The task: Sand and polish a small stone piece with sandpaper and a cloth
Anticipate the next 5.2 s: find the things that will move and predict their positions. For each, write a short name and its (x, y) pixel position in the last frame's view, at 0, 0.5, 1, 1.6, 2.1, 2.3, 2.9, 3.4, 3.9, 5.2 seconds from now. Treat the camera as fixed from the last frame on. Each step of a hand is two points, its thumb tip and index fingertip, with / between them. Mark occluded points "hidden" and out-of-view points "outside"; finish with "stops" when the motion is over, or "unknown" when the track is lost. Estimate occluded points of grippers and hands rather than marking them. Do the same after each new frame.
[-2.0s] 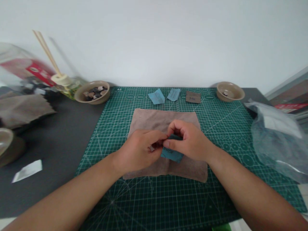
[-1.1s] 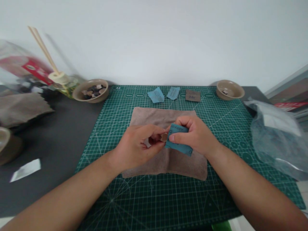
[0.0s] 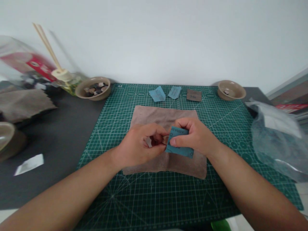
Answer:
folded blue sandpaper: (180, 142) (178, 143) (173, 141) (179, 144) (173, 145) (180, 145) (181, 143) (180, 143) (178, 143) (175, 141)
left hand: (161, 144)/(167, 139) (163, 146)/(169, 142) (159, 142)/(165, 140) (162, 145)/(164, 143) (162, 146)/(162, 147) (163, 147)/(164, 144) (164, 149)/(165, 142) (161, 148)/(168, 139) (162, 150)/(168, 143) (160, 144)/(163, 145)
right hand: (168, 144)/(176, 140) (167, 144)/(177, 141) (163, 143)/(172, 141) (163, 147)/(174, 144) (165, 149)/(177, 144) (164, 149)/(176, 144) (167, 147)/(178, 142) (171, 150)/(176, 143) (170, 147)/(177, 143) (167, 144)/(175, 142)

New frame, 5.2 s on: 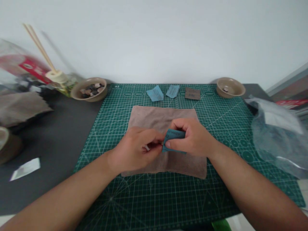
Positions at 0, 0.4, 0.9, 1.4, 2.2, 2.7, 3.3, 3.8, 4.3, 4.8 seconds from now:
folded blue sandpaper: (174, 141) (172, 138) (174, 143) (171, 139) (177, 141) (180, 140) (178, 140) (172, 142) (181, 140) (174, 143)
left hand: (159, 144)/(162, 146) (159, 142)/(160, 146) (161, 147)/(162, 148) (161, 143)/(158, 149) (160, 144)/(162, 143) (161, 146)/(161, 142) (162, 147)/(165, 144) (161, 146)/(157, 151) (162, 147)/(164, 142) (161, 144)/(165, 146)
right hand: (166, 145)/(174, 142) (163, 143)/(172, 141) (164, 148)/(176, 141) (164, 144)/(172, 143) (163, 145)/(175, 139) (168, 144)/(178, 138) (166, 144)/(175, 138) (163, 145)/(169, 143) (171, 143)/(180, 140) (165, 148)/(171, 144)

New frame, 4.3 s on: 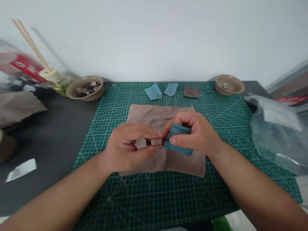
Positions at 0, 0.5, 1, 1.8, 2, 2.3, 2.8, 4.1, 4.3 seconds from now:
small tan stone piece: (156, 142) (159, 144) (162, 146) (160, 148) (161, 148) (162, 149) (161, 150) hidden hidden
folded blue sandpaper: (179, 139) (172, 141) (178, 144) (179, 146) (178, 146) (176, 148) (175, 149) (170, 148) (169, 147)
left hand: (160, 146)/(162, 140) (160, 143)/(164, 145) (163, 149)/(168, 145) (161, 151)/(170, 144) (161, 151)/(169, 145) (162, 150)/(169, 148) (162, 150)/(169, 149) (159, 149)/(158, 156) (157, 147)/(158, 154)
right hand: (169, 142)/(179, 138) (163, 147)/(169, 142) (167, 150)/(176, 145) (171, 156)/(178, 147) (170, 156)/(177, 147) (169, 158)/(176, 147) (167, 159)/(176, 149) (161, 157)/(171, 148) (160, 154)/(170, 148)

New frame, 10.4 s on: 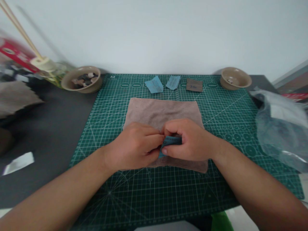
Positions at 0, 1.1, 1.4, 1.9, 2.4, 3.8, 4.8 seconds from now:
folded blue sandpaper: (170, 143) (178, 145) (172, 141) (178, 144) (183, 144) (182, 143) (173, 143)
left hand: (161, 146)/(157, 153) (165, 152)/(169, 151) (159, 143)/(160, 151) (164, 147)/(169, 149) (163, 149)/(175, 140) (161, 151)/(163, 147) (161, 147)/(162, 151)
right hand: (164, 150)/(174, 147) (167, 157)/(178, 145) (158, 152)/(168, 143) (166, 156)/(177, 147) (172, 156)/(180, 144) (171, 151)/(178, 145) (163, 157)/(175, 146)

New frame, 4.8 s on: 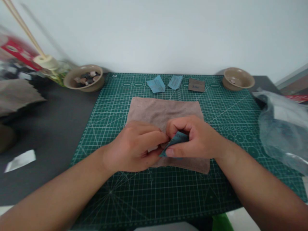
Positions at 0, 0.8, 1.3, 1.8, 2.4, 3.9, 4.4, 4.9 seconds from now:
small tan stone piece: hidden (163, 145) (164, 147) (164, 150) (161, 139) (154, 140) (156, 139) (149, 131)
folded blue sandpaper: (175, 142) (184, 146) (175, 146) (178, 146) (181, 146) (182, 149) stops
left hand: (163, 146)/(164, 151) (167, 147)/(169, 148) (162, 147)/(164, 153) (165, 149)/(167, 153) (165, 147)/(169, 139) (161, 151)/(162, 141) (164, 153)/(165, 142) (152, 143)/(157, 131)
right hand: (165, 156)/(178, 146) (174, 156)/(184, 147) (165, 156)/(177, 148) (169, 156)/(177, 150) (171, 156)/(184, 146) (174, 165)/(182, 155) stops

